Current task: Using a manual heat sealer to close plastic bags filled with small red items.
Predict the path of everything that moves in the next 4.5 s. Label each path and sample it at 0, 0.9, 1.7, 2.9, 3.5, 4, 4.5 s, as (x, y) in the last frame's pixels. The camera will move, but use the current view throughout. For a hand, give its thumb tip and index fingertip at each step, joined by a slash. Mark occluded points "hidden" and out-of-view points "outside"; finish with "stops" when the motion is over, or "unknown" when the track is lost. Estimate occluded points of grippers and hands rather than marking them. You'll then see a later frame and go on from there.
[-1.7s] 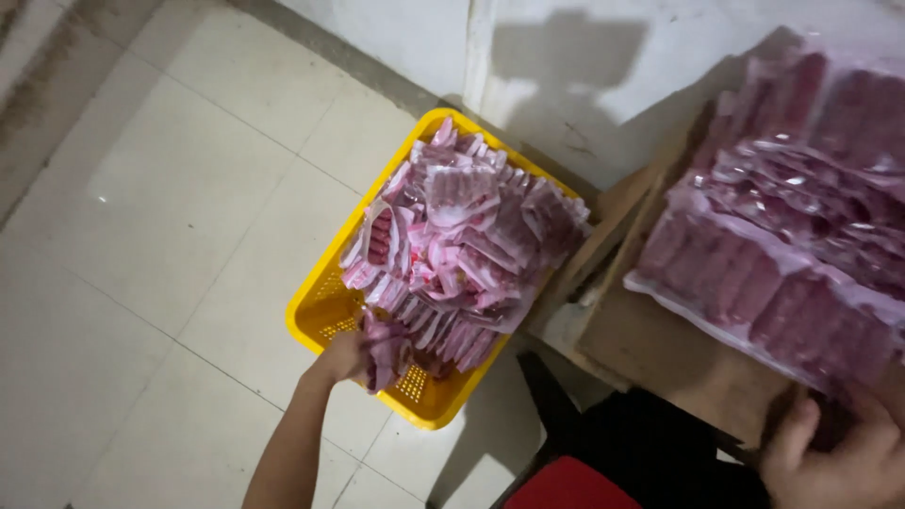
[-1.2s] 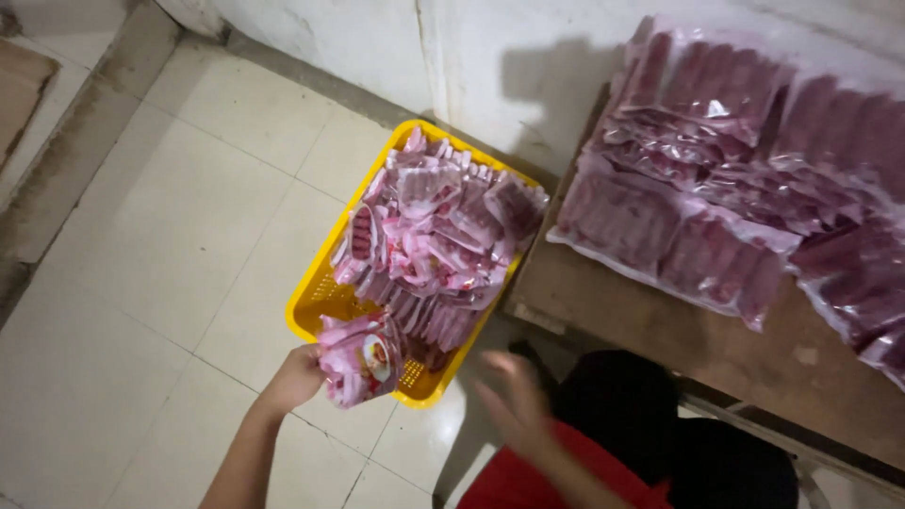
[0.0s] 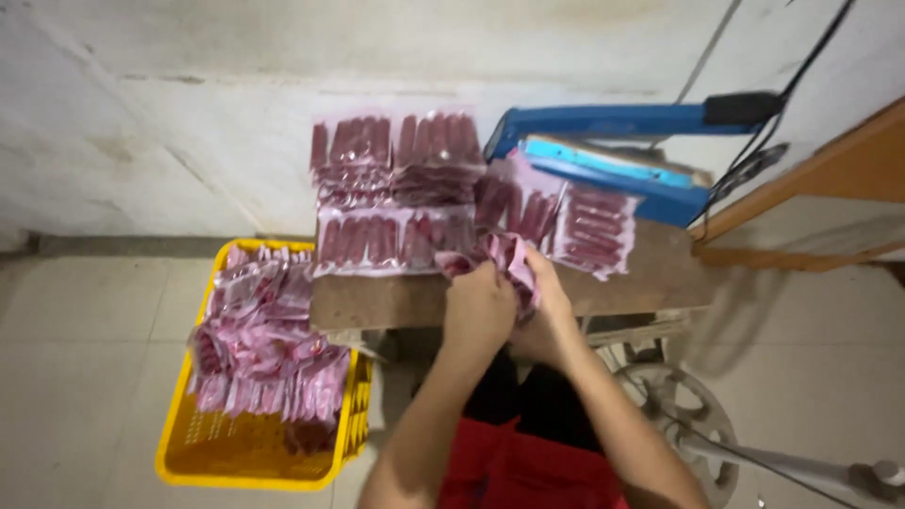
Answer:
bunch of pink sausage packets: (498, 271) (494, 253) (503, 251) (519, 223) stops
pink packet of red sausages: hidden hidden hidden hidden (505, 261) (550, 278) (565, 306)
left hand: (498, 275)/(497, 284) (496, 290)/(457, 262) (478, 325)/(462, 298) (387, 429)/(383, 433) (480, 297)/(462, 268) (544, 295)/(533, 269) (570, 307)/(576, 284)
right hand: (484, 322)/(517, 242) (524, 285)/(506, 224) (516, 283)/(536, 214) (553, 252)/(568, 238) (539, 233)/(534, 236) (626, 257)/(628, 254) (595, 311)/(604, 280)

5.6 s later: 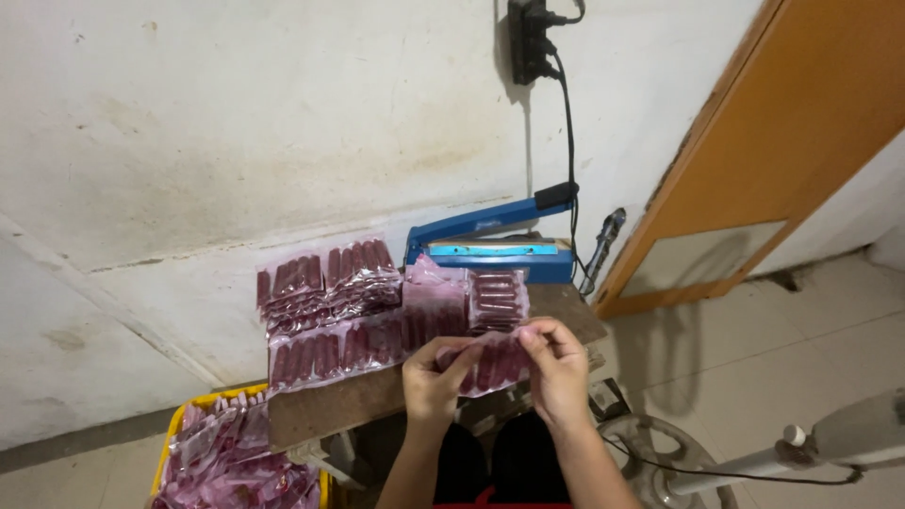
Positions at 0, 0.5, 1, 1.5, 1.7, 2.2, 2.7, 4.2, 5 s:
pink packet of red sausages: (486, 363) (510, 343) (500, 276) (493, 262) stops
left hand: (479, 349)/(475, 343) (473, 336)/(479, 336) (477, 252)/(469, 259) (469, 237)/(458, 251) (463, 240)/(454, 242) (523, 299)/(511, 255) stops
right hand: (524, 334)/(528, 333) (556, 318)/(551, 321) (530, 249)/(531, 257) (517, 236)/(523, 242) (517, 238)/(524, 243) (520, 241)/(525, 247) (538, 221)/(538, 213) (555, 251)/(545, 222) (553, 255)/(543, 226)

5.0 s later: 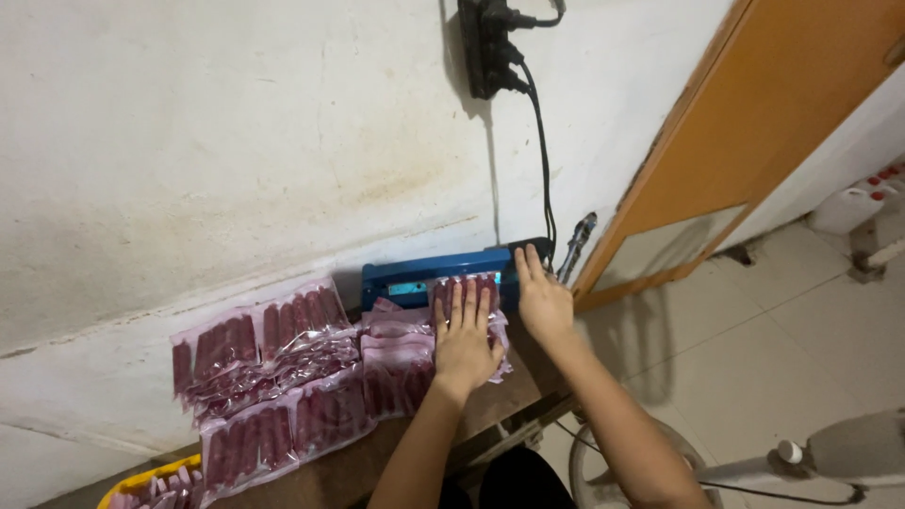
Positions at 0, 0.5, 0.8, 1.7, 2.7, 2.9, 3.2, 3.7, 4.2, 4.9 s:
pink packet of red sausages: (465, 304) (470, 302) (467, 300) (471, 297) (394, 432) (374, 451) (343, 458) (285, 418) (320, 406) (328, 410)
pink packet of red sausages: hidden hidden hidden hidden hidden hidden hidden hidden (403, 391) (446, 386)
left hand: (499, 341)/(485, 291) (468, 313)/(452, 290) (446, 302)/(428, 304) (470, 294)/(446, 291) (385, 444)/(365, 414) (367, 461)/(349, 434) (325, 476)/(311, 450) (275, 421)/(243, 417) (315, 418)/(288, 406) (414, 389)/(409, 380)
right hand: (532, 285)/(518, 252) (532, 288)/(520, 256) (535, 278)/(521, 250) (532, 289)/(527, 251) (416, 394)/(419, 389) (404, 401)/(398, 381) (436, 380)/(423, 370) (484, 369)/(479, 358) (424, 366)/(427, 359) (493, 339)/(487, 337)

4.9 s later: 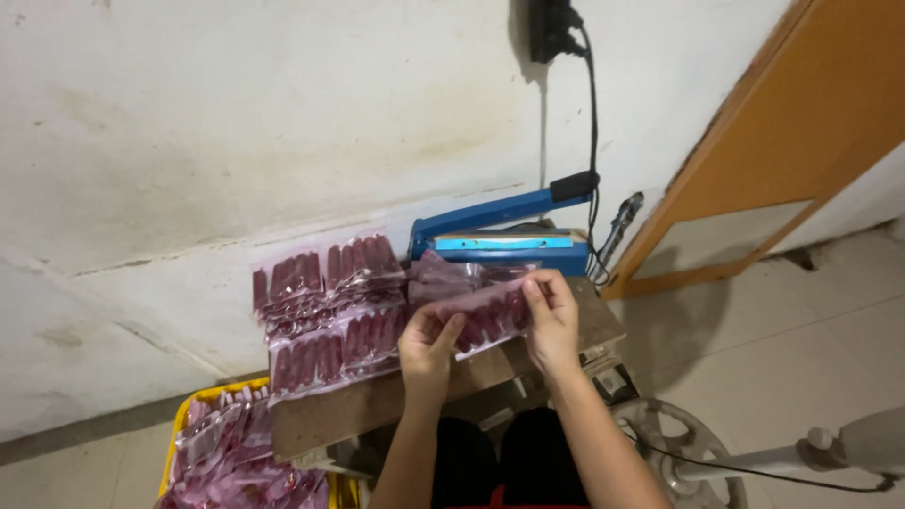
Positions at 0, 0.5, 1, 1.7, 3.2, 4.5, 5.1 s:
pink packet of red sausages: (484, 317) (516, 277) (522, 242) (513, 255) (506, 238) (504, 250) (504, 250)
left hand: (455, 315)/(451, 308) (476, 269)/(475, 268) (510, 265)/(488, 236) (480, 252)/(478, 252) (533, 299)/(516, 253) (532, 297)/(514, 255) (523, 280)/(509, 248)
right hand: (530, 279)/(525, 277) (550, 256)/(550, 258) (552, 237)/(549, 237) (545, 242)/(545, 245) (574, 214)/(563, 182) (576, 239)/(564, 205) (575, 253)/(563, 217)

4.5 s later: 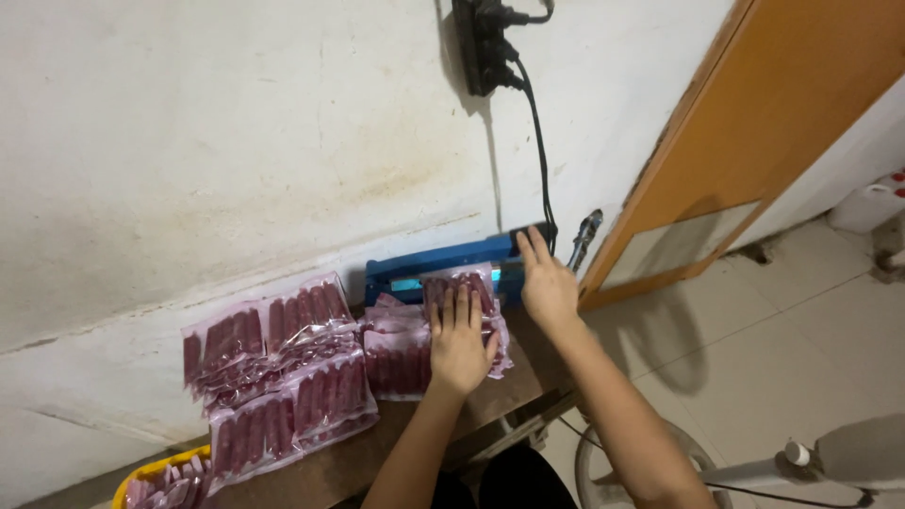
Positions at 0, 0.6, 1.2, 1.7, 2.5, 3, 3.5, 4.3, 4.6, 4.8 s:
pink packet of red sausages: (460, 297) (460, 297) (459, 293) (467, 289) (308, 387) (266, 418) (255, 419) stops
pink packet of red sausages: hidden hidden hidden hidden (404, 363) (404, 363) (401, 359) (407, 367) (432, 374) (444, 372)
left hand: (497, 335)/(474, 292) (485, 317)/(468, 286) (441, 294)/(423, 291) (473, 286)/(456, 277) (304, 401)/(287, 383) (243, 419)/(216, 419) (239, 420)/(199, 415) (395, 392)/(390, 374) (414, 394)/(412, 373) (421, 385)/(421, 368)
right hand: (536, 270)/(521, 236) (537, 283)/(522, 247) (538, 274)/(522, 239) (526, 275)/(525, 235) (438, 330)/(438, 314) (434, 329)/(439, 315) (402, 338)/(425, 343) (447, 368)/(447, 336) (473, 359)/(466, 334) (484, 352)/(485, 337)

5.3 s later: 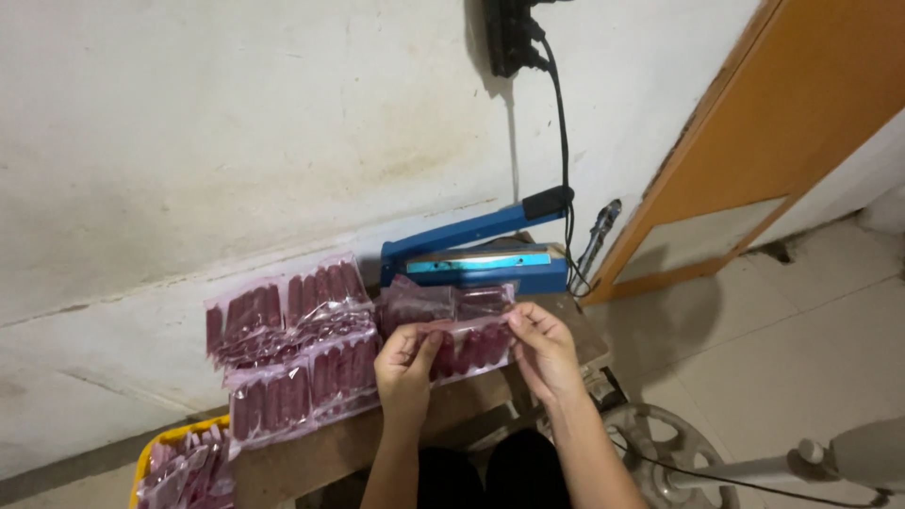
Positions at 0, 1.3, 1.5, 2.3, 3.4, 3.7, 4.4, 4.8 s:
pink packet of red sausages: (470, 348) (472, 274) stops
left hand: (438, 332)/(440, 328) (501, 299)/(487, 265) (517, 320)/(500, 272) (520, 321)/(503, 273) (519, 322)/(502, 274) (519, 323)/(502, 274) (458, 282)/(449, 286) (469, 278)/(454, 281)
right hand: (511, 318)/(511, 317) (507, 247)/(516, 248) (519, 248)/(529, 242) (552, 267)/(542, 230) (560, 246)/(550, 211) (560, 270)/(549, 233) (560, 271)/(549, 233) (559, 256)/(548, 209)

